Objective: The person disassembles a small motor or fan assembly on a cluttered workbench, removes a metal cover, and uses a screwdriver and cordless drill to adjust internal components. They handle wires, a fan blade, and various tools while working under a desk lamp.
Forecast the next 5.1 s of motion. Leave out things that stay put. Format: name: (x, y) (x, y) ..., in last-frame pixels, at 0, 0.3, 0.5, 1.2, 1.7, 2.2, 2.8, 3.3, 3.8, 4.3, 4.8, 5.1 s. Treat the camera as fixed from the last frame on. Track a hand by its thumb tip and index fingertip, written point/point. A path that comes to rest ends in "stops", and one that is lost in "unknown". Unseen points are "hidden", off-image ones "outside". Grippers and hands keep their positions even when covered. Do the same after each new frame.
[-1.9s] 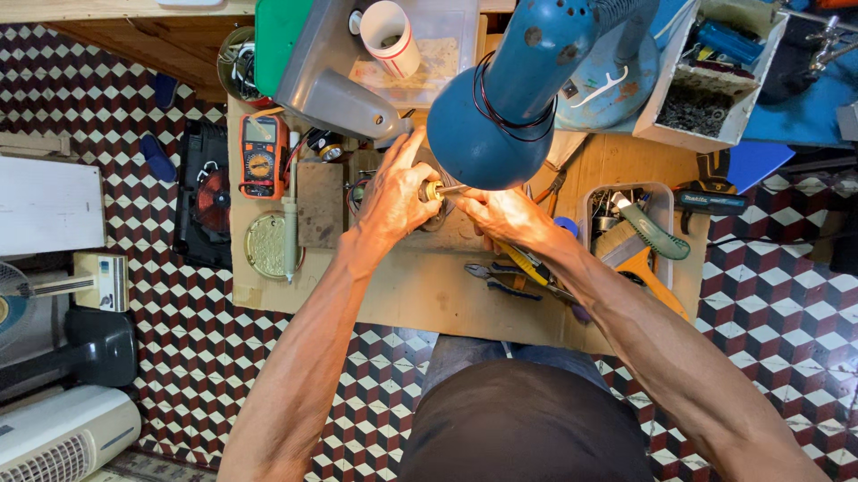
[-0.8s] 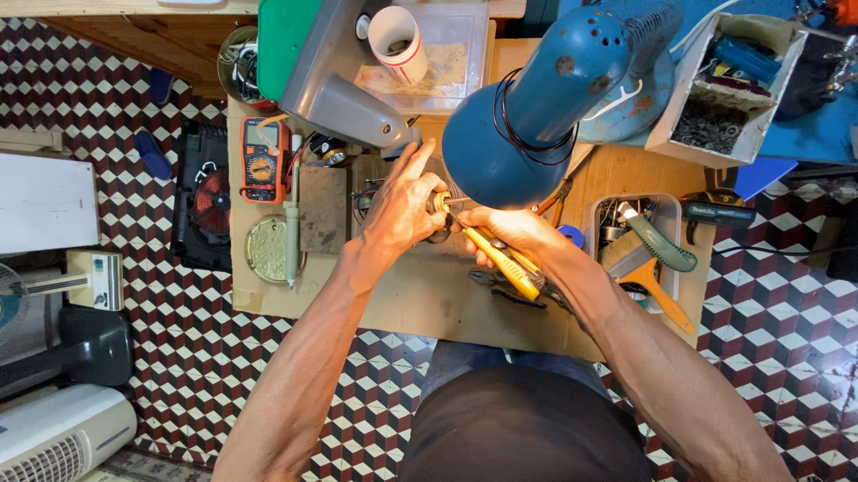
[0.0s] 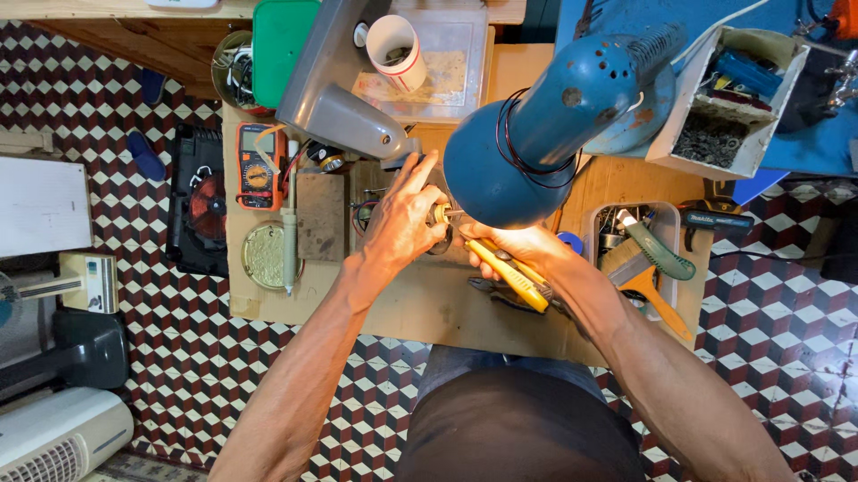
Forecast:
yellow utility knife: (509, 274) (499, 275) (482, 275) (508, 265) (492, 257) (497, 252) (499, 251) (518, 261) (530, 324) (582, 248) (573, 245) (573, 242)
right hand: (465, 226)/(464, 242) (460, 225)/(455, 241) (455, 224)/(449, 237) (468, 222)/(457, 243) (465, 220)/(446, 230) (466, 220)/(451, 232) (470, 223)/(451, 232) (480, 229)/(461, 239) (506, 261)/(487, 280) (489, 230)/(490, 213) (495, 234)/(488, 220) (498, 233)/(489, 220)

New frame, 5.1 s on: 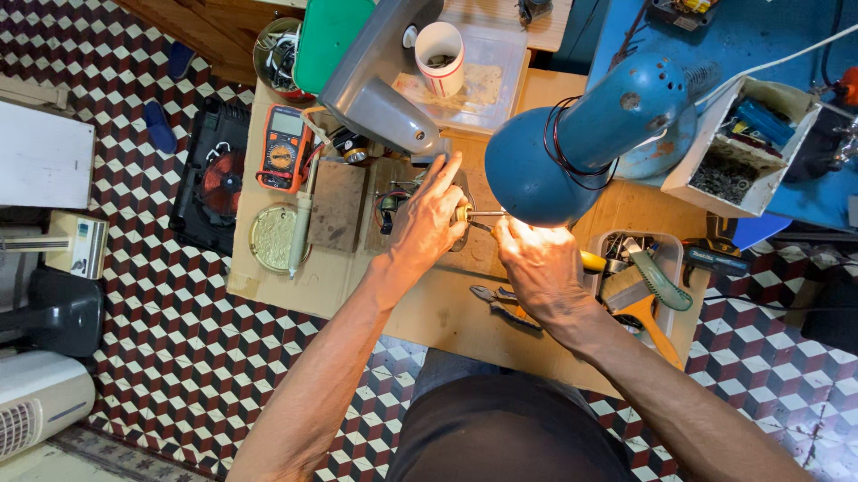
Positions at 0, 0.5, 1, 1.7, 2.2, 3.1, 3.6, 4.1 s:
yellow utility knife: (590, 261) (590, 254) (588, 248) (575, 254) (578, 256) (558, 303) hidden hidden
left hand: (461, 219)/(458, 207) (461, 215)/(459, 206) (462, 214)/(458, 207) (460, 215)/(458, 207) (461, 215)/(458, 206) (469, 275)/(435, 262) (445, 234)/(432, 218) (438, 290)/(420, 271)
right hand: (519, 243)/(512, 229) (520, 239)/(513, 229) (510, 241)/(511, 232) (512, 250)/(507, 247) (509, 251)/(510, 255) (551, 312)/(563, 296) (564, 296)/(575, 280) unknown

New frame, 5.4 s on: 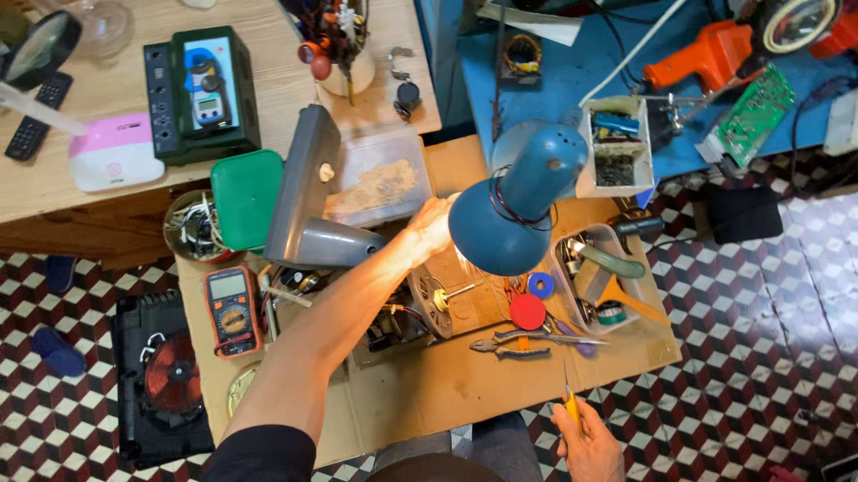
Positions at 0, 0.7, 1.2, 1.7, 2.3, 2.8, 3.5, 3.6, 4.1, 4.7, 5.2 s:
yellow utility knife: (572, 408) (564, 413) (539, 351) (551, 338) (553, 329) (502, 330) (488, 326) (489, 326) (486, 325) (487, 328) (482, 322)
fan motor assembly with grey stand: (349, 246) (349, 246) (349, 246) (358, 249) (372, 236) (388, 233) stops
left hand: (465, 223)/(464, 221) (469, 219)/(465, 213) (456, 367)/(380, 364) (450, 340)/(393, 335) (446, 355)/(408, 327) (452, 360)/(418, 328) (462, 339)/(444, 310) (458, 341)/(444, 311) (458, 337)/(447, 327) (455, 337)/(446, 330) (454, 336)/(446, 334)
right hand: (559, 412)/(563, 400) (548, 418)/(553, 406) (530, 364)/(531, 346) (545, 355)/(540, 331) (548, 348)/(540, 320) (508, 346)/(505, 322) (494, 338)/(505, 320) (495, 338)/(507, 322) (490, 337)/(501, 320) (492, 342)/(508, 323) (488, 330)/(506, 315)

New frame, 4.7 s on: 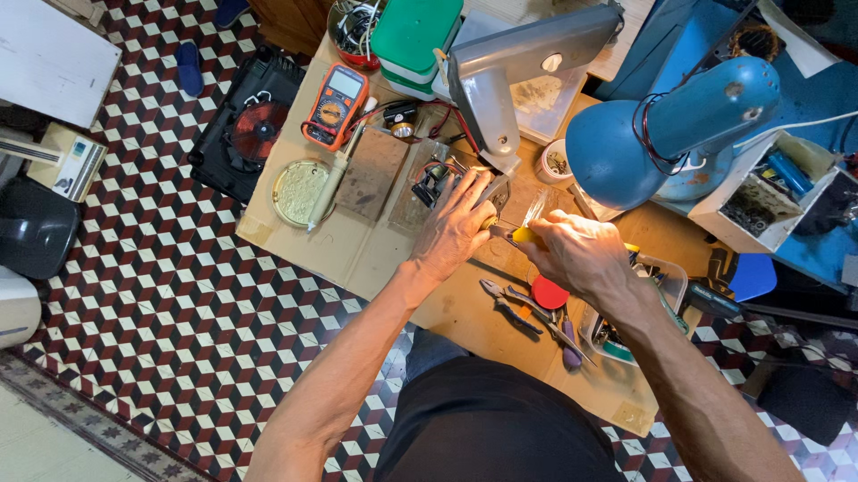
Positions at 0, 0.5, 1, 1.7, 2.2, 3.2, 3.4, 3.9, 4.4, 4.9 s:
right hand: (520, 248)/(545, 247) (524, 238)/(548, 241) (522, 240)/(545, 239) (524, 236)/(540, 238) (526, 235)/(533, 231) (527, 256)/(524, 241) (524, 252)/(521, 239) (527, 253)/(523, 239) (523, 252)/(514, 243) (528, 254)/(523, 243)

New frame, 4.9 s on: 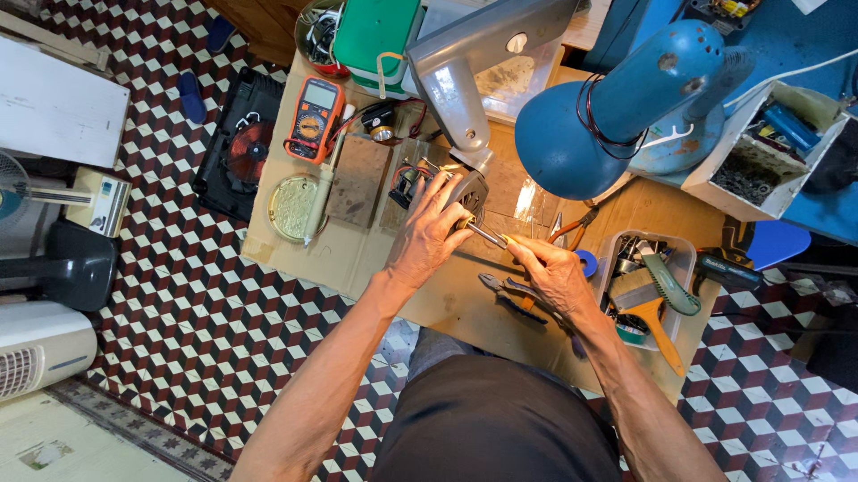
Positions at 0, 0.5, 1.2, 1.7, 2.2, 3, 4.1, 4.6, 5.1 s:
yellow utility knife: (508, 241) (503, 240) (501, 243) (503, 285) (506, 289) (515, 263) (517, 242) (518, 240) (526, 231)
right hand: (514, 249)/(510, 237) (513, 249)/(508, 238) (506, 251)/(497, 254) (500, 247)/(488, 266) (505, 253)/(492, 270) (504, 225)/(501, 229) (499, 220)/(493, 223) (500, 226)/(493, 228) (509, 235)/(515, 234)

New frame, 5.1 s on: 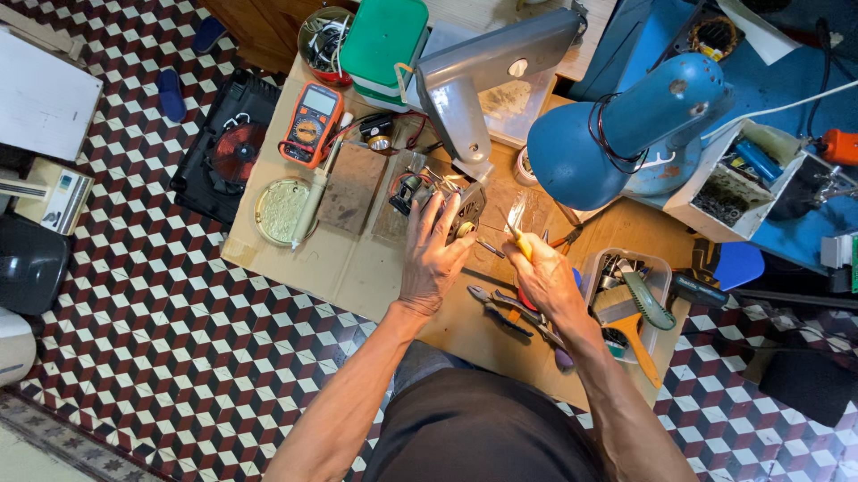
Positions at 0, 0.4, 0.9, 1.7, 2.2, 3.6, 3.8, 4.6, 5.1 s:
yellow utility knife: (523, 245) (513, 248) (505, 285) (418, 322) (459, 338) (516, 290) (507, 279) (501, 297) (478, 294)
fan motor assembly with grey stand: (464, 133) (464, 138) (459, 144) (459, 144) (459, 144) (473, 143) (472, 142) (468, 140) (458, 151)
left hand: (468, 245)/(472, 236) (468, 244)/(465, 239) (393, 274)/(387, 273) (309, 78)/(318, 74) (316, 67)/(325, 79) (468, 251)/(477, 234) (468, 248)/(476, 233) (467, 244)/(475, 226) (461, 271)/(474, 252)
right hand: (507, 248)/(511, 248) (510, 258)/(517, 242) (495, 295)/(495, 278) (405, 316)/(413, 304) (447, 343)/(456, 344) (520, 258)/(504, 264) (513, 250)/(498, 256) (511, 265)/(495, 264) (494, 274)/(472, 276)

